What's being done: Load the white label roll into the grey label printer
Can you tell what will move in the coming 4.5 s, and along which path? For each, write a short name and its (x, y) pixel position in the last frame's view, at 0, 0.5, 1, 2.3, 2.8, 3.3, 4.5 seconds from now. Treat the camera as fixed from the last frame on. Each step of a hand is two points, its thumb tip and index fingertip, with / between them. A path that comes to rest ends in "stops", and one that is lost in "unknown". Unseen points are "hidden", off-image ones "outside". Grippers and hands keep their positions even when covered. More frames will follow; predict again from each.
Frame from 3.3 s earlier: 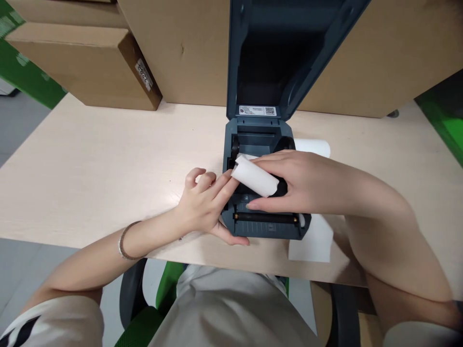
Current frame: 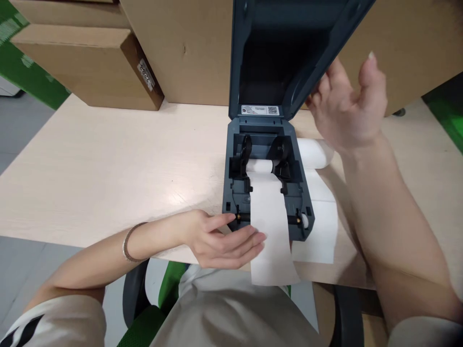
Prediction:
grey label printer lid: (284, 53) (283, 101) (283, 171) hidden (283, 55) stops
small white paper roll with black core: (260, 167) (260, 167) (260, 167) (260, 167) (260, 167) (271, 170) (348, 147)
left hand: (245, 243)/(249, 258) (246, 244)/(252, 256) (236, 232)/(237, 203) (257, 248)/(253, 177) (253, 249)/(257, 173) (255, 245)/(253, 180) (249, 256)/(241, 187)

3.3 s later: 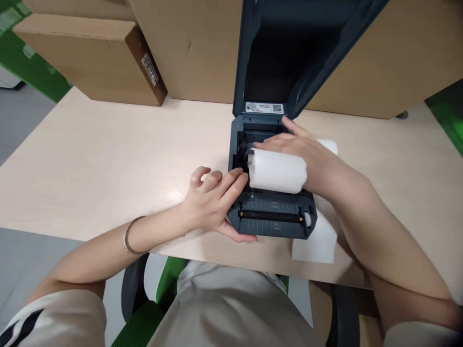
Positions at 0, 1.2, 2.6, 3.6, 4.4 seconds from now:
small white paper roll with black core: (275, 168) (351, 148) hidden (340, 159) (340, 159)
large white label roll: (326, 147) (326, 147) hidden (263, 152) (266, 152)
left hand: (256, 242)/(257, 177) (251, 252)/(244, 184) (253, 248)/(245, 186) (251, 242)/(242, 189) (251, 241)/(243, 186)
right hand: (266, 156)/(253, 155) (332, 150)/(336, 148) unknown

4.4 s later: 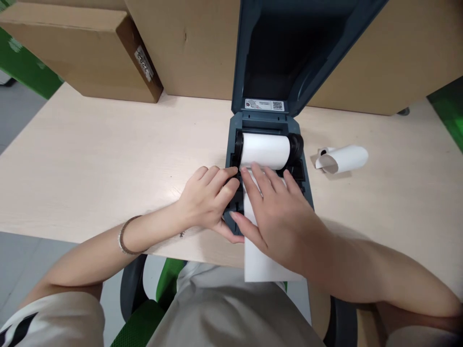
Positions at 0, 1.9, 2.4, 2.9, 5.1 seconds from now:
grey label printer lid: (289, 50) (294, 39) (331, 140) (286, 169) (293, 40)
left hand: (249, 243)/(242, 187) (249, 239)/(250, 237) (244, 241)/(240, 242) (247, 246)/(253, 206) (249, 249)/(253, 163)
right hand: (234, 210)/(242, 170) outside (417, 35)/(308, 64) (289, 206)/(272, 114) (309, 98)/outside

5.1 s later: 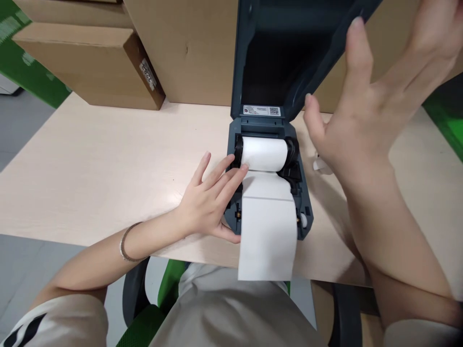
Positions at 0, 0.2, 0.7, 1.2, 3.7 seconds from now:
large white label roll: (264, 154) (260, 154) (264, 144) hidden (310, 130)
left hand: (250, 247)/(252, 165) (249, 248)/(249, 169) (253, 247)/(249, 167) (254, 248)/(250, 178) (255, 245)/(249, 177)
right hand: (303, 104)/(344, 19) (257, 164)/(253, 129) (264, 156)/(255, 126) unknown

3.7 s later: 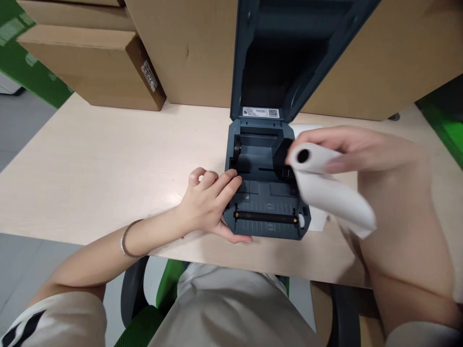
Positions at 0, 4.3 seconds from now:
grey label printer lid: (286, 54) (274, 174)
left hand: (253, 245)/(248, 177) (246, 239)/(256, 219)

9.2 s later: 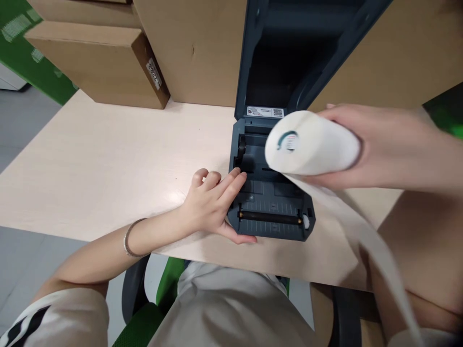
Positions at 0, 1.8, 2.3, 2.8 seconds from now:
grey label printer lid: (295, 53) (295, 53) (302, 49) (290, 168)
left hand: (257, 247)/(254, 173) (251, 224)/(251, 225) (245, 226)/(248, 227) (244, 239)/(249, 191)

